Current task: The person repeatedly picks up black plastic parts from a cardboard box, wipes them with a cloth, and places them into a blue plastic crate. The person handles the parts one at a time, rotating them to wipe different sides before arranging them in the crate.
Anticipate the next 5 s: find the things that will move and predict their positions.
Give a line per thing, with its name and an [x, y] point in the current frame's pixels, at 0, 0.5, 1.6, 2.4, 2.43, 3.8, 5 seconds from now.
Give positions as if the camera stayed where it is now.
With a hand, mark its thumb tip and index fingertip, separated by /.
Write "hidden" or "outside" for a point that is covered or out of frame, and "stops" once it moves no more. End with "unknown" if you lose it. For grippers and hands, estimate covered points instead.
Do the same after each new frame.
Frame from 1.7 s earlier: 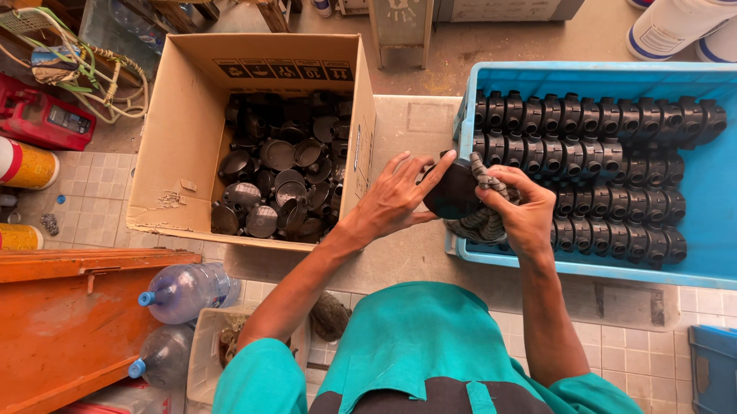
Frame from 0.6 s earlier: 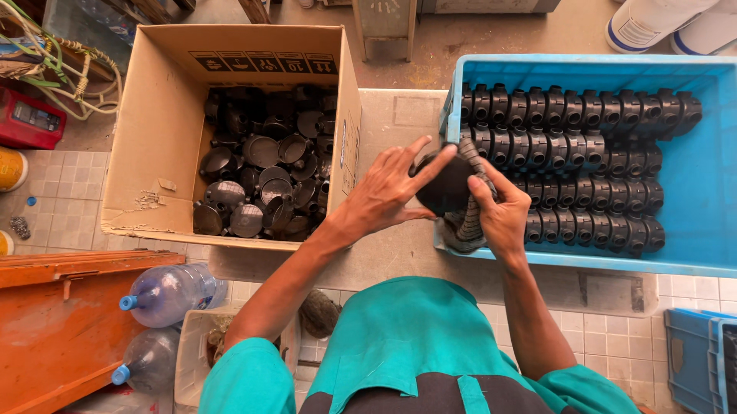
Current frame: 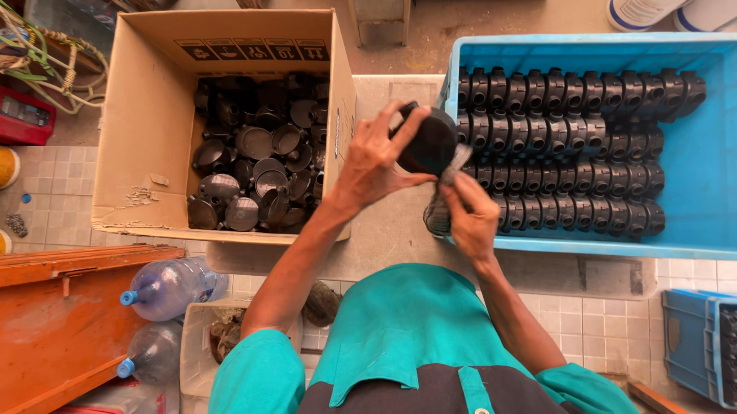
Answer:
black round plastic part: [427, 140] [398, 153] [621, 154] [622, 135] [622, 134] hidden hidden
grey checked cloth: [443, 198] [474, 192] [498, 196] stops
left hand: [433, 179]/[426, 108] [414, 188]/[393, 123] [603, 194]/[627, 123] [585, 164]/[596, 122] [585, 164]/[596, 122] [264, 147]/[248, 122] [282, 123]/[242, 70]
right hand: [440, 187]/[446, 171] [422, 206]/[414, 184] [584, 194]/[612, 157] [602, 161]/[619, 132] [602, 161]/[619, 132] [276, 152]/[273, 111] [262, 111]/[269, 80]

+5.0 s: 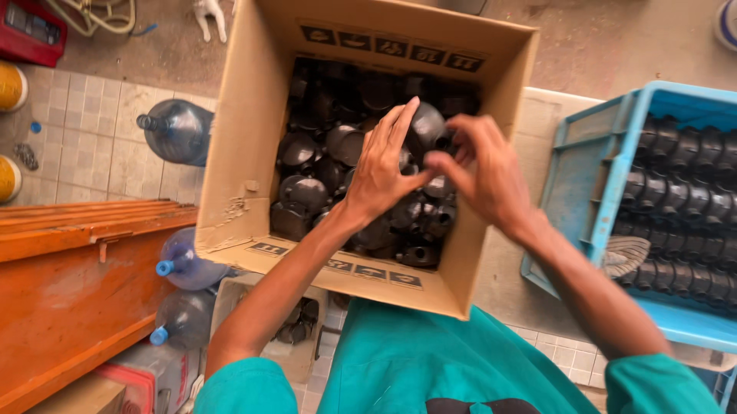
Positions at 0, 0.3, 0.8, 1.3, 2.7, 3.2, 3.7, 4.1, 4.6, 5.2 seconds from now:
black round plastic part: [424, 127] [567, 239] [640, 287] [661, 277] [683, 268] [678, 280] [695, 286] [696, 289] [686, 297] [680, 276]
grey checked cloth: [623, 255] [623, 255] [611, 246] [684, 245] [681, 287] [631, 310] [729, 259] [705, 263] [717, 269] [678, 288]
left hand: [444, 171]/[415, 99] [561, 276]/[577, 207] [632, 317]/[641, 260] [652, 305]/[674, 251] [661, 282]/[720, 247] [690, 343]/[731, 270] [676, 314]/[724, 260] [672, 305]/outside [674, 318]/[715, 277] [665, 305]/[699, 249]
right hand: [431, 158]/[449, 120] [611, 269]/[627, 229] [566, 263]/[576, 233] [672, 276]/[717, 238] [712, 303]/[704, 272] [689, 267]/[652, 248] [732, 306]/outside [693, 307]/[706, 288] [723, 298]/[734, 280] [727, 286]/[721, 263]

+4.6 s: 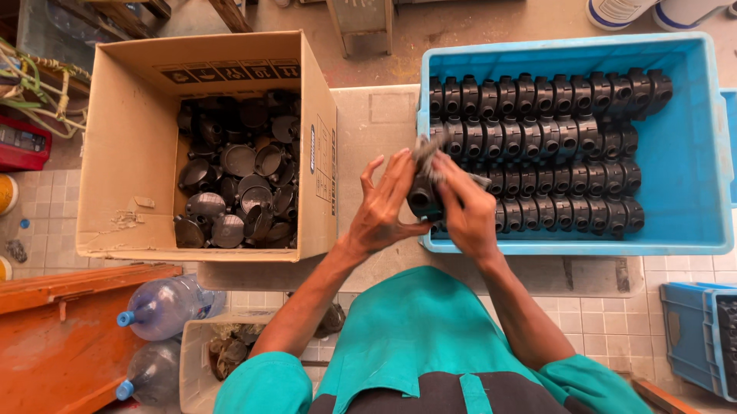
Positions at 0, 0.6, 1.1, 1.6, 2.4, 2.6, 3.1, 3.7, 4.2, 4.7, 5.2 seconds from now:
black round plastic part: [421, 189] [417, 174] [421, 176] [432, 194] [412, 168] [419, 160] [420, 182] [423, 179] [424, 168] [433, 170] [428, 164]
grey checked cloth: [435, 161] [448, 193] [442, 182] [456, 200] [459, 189] [429, 207] [456, 208] [455, 208] [451, 203] [439, 216] [462, 181]
left hand: [435, 214]/[418, 162] [430, 206]/[406, 146] [430, 197]/[418, 154] [420, 212]/[434, 167] [411, 188]/[407, 144] [427, 181]/[407, 133] [419, 210]/[432, 157] [423, 203]/[431, 159] [415, 188]/[428, 147] [439, 195]/[426, 145] [437, 185]/[419, 138]
right hand: [437, 179]/[431, 161] [464, 177]/[458, 161] [427, 186]/[433, 169] [448, 178]/[453, 167] [481, 157]/[476, 145] [440, 184]/[446, 154] [447, 189]/[452, 172] [446, 179]/[451, 165] [461, 183]/[459, 168] [450, 190]/[462, 172] [493, 159]/[480, 133]

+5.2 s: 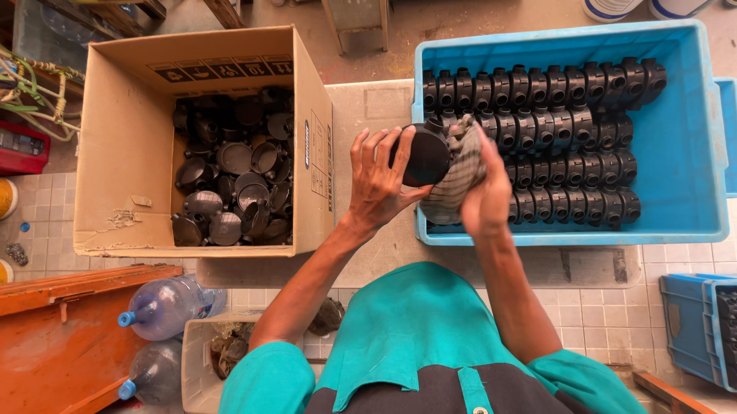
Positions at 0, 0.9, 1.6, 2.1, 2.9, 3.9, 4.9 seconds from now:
black round plastic part: [421, 155] [412, 161] [418, 163] [414, 146] [421, 160] [381, 164] [372, 182]
grey checked cloth: [456, 173] [451, 186] [441, 193] [439, 166] [439, 193] [472, 165] [412, 202]
left hand: [432, 177]/[412, 129] [412, 191]/[411, 130] [408, 198]/[410, 135] [413, 172]/[399, 119] [416, 193]/[414, 131] [396, 192]/[357, 149] [388, 211]/[349, 167]
right hand: [486, 149]/[474, 124] [448, 151]/[451, 144] [437, 165]/[440, 143] [425, 181]/[440, 145] [441, 177]/[452, 142] [471, 178]/[465, 155] [405, 214]/[418, 182]

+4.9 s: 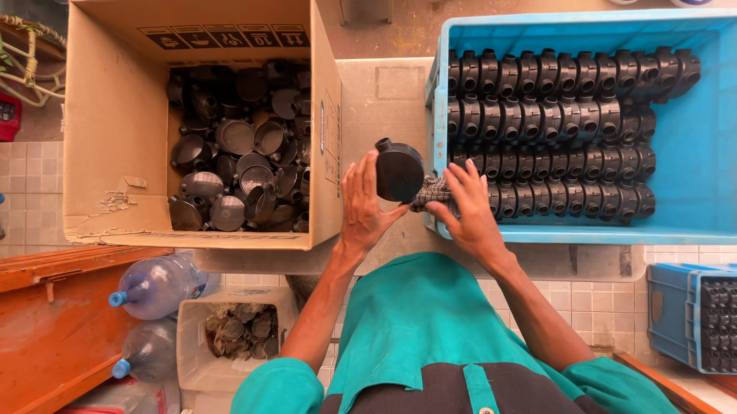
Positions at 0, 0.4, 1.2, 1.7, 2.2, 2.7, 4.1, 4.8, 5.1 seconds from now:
black round plastic part: [398, 171] [444, 166] [642, 143] [617, 130] [614, 133] [642, 118] stops
black round plastic part: hidden hidden hidden hidden hidden hidden [317, 113] [241, 64] [267, 65]
grey checked cloth: [432, 192] [450, 201] stops
left hand: [411, 202]/[374, 154] [457, 202]/[422, 143] [618, 159]/[669, 113] [597, 152]/[616, 110] [594, 150]/[615, 109] [584, 172]/[590, 140] [323, 120]/[304, 100] [250, 93]/[226, 69] [282, 104]/[232, 63]
right hand: [428, 206]/[443, 172] [472, 176]/[471, 159] [631, 166]/[664, 131] [609, 154]/[630, 118] [610, 161]/[638, 122] [623, 162]/[643, 128] [343, 138]/[352, 110] [243, 100]/[259, 73] [299, 65]/[301, 39]

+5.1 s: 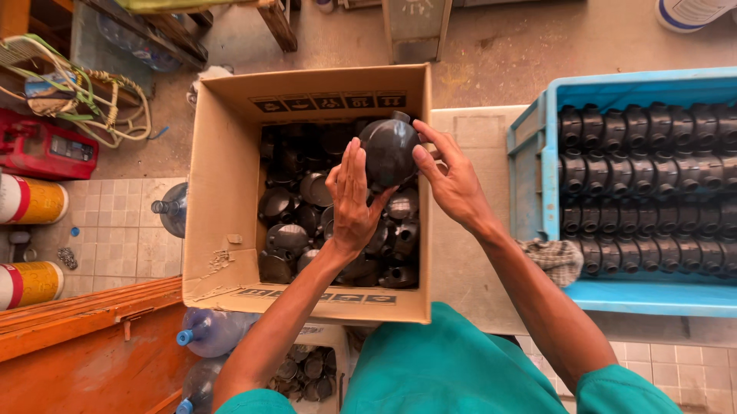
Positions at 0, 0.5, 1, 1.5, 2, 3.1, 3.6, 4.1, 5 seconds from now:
black round plastic part: [388, 151] [582, 231] [540, 261] [530, 268] [563, 271] [576, 252] [560, 256] [573, 242] [547, 251]
grey checked cloth: [553, 260] [553, 260] [539, 262] [540, 239] [563, 256] [566, 243] [554, 295] [560, 246] [562, 256]
left hand: [395, 182]/[360, 153] [589, 277]/[574, 221] [537, 279]/[530, 240] [528, 282]/[535, 249] [573, 275]/[568, 243] [558, 266]/[575, 229] [591, 305]/[579, 241] [573, 267]/[564, 224] [566, 270]/[554, 222]
right hand: [418, 149]/[417, 122] [598, 240]/[589, 208] [547, 269]/[539, 247] [551, 258]/[560, 234] [587, 277]/[587, 258] [542, 275]/[572, 226] [562, 246]/[542, 230] [580, 263]/[573, 253] [588, 247]/[575, 230]

